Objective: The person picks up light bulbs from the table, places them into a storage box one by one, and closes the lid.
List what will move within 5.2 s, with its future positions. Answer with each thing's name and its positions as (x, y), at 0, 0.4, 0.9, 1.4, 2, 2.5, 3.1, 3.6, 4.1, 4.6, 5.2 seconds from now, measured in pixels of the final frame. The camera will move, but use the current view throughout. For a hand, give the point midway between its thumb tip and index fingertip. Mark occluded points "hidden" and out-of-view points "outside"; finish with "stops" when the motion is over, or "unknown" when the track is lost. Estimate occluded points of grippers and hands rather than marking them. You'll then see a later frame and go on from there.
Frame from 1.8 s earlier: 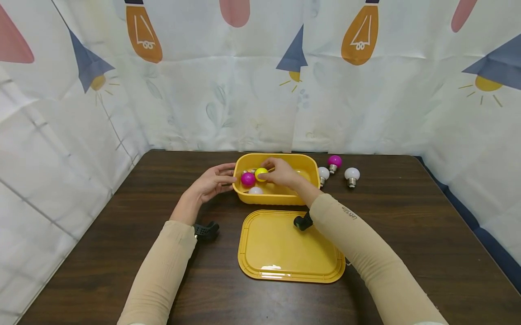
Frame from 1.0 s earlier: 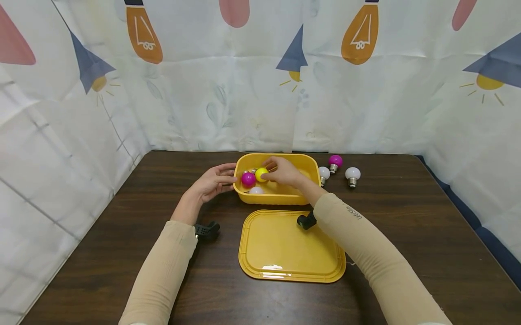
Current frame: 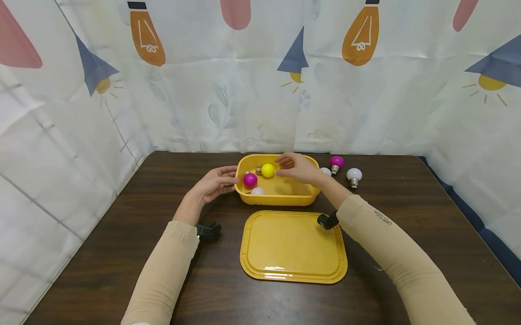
right hand: (268, 168) (276, 168) (284, 165) (296, 163) (311, 161) (322, 162) (332, 163) (342, 161) (350, 161) (352, 164) (355, 164)

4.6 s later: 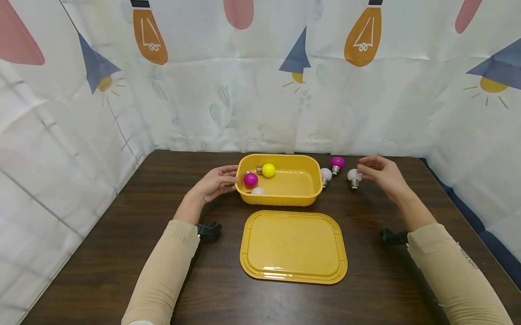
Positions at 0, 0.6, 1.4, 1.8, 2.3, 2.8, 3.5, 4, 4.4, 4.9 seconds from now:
right hand: (353, 164) (356, 165) (354, 168) (350, 168) (347, 168) (347, 169) (348, 171) stops

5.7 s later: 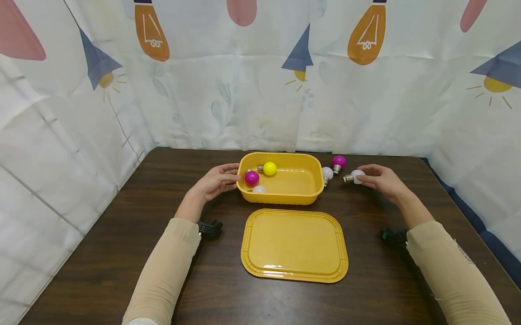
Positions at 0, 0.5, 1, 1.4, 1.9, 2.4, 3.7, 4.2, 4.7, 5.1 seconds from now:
white light bulb: (356, 177) (356, 176) (353, 174) (350, 172) (347, 171) (344, 171) (331, 169) (326, 168) (325, 166) (322, 165)
right hand: (352, 172) (352, 171) (349, 169) (346, 168) (342, 168) (339, 167) (326, 165) (320, 165) (319, 164) (316, 162)

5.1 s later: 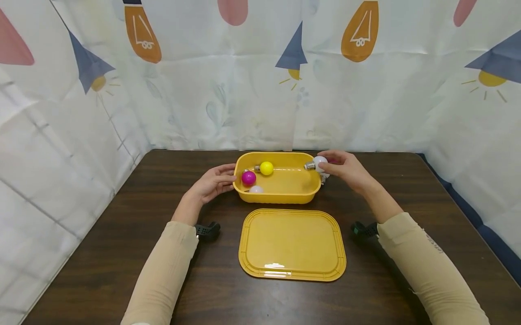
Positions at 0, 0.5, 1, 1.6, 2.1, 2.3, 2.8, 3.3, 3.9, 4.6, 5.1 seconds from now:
white light bulb: (317, 164) (312, 163) (307, 163) (300, 165) (293, 167) (290, 167) (286, 169) (284, 169) (280, 169) (277, 170) (275, 172)
right hand: (312, 161) (306, 159) (301, 160) (293, 162) (286, 165) (283, 165) (280, 166) (276, 166) (273, 166) (269, 169) (267, 170)

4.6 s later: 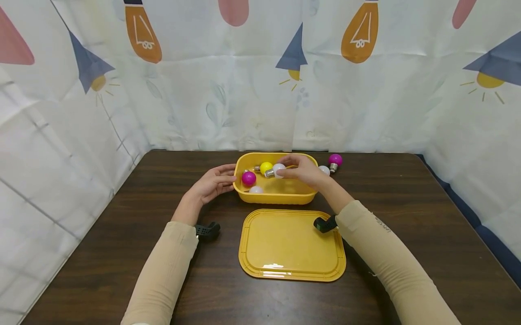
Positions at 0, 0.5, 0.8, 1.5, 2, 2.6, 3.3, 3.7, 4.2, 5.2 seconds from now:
white light bulb: (277, 171) (275, 172) (274, 173) (273, 176) (272, 178) (273, 179) (270, 179) stops
right hand: (269, 169) (267, 170) (266, 171) (264, 173) (264, 175) (264, 177) (265, 178) (264, 179) (267, 172) (301, 149)

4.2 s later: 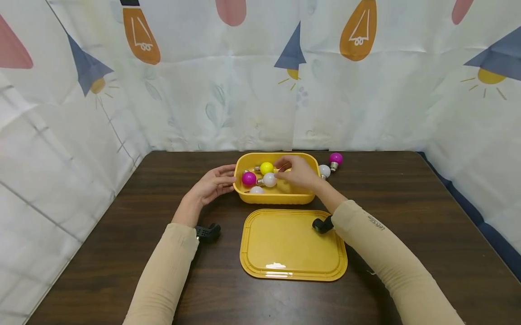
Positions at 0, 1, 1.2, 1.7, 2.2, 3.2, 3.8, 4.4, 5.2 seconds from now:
right hand: (267, 171) (300, 149) (306, 147) (318, 146) (329, 147) (336, 148) (323, 150) (328, 155) (328, 161)

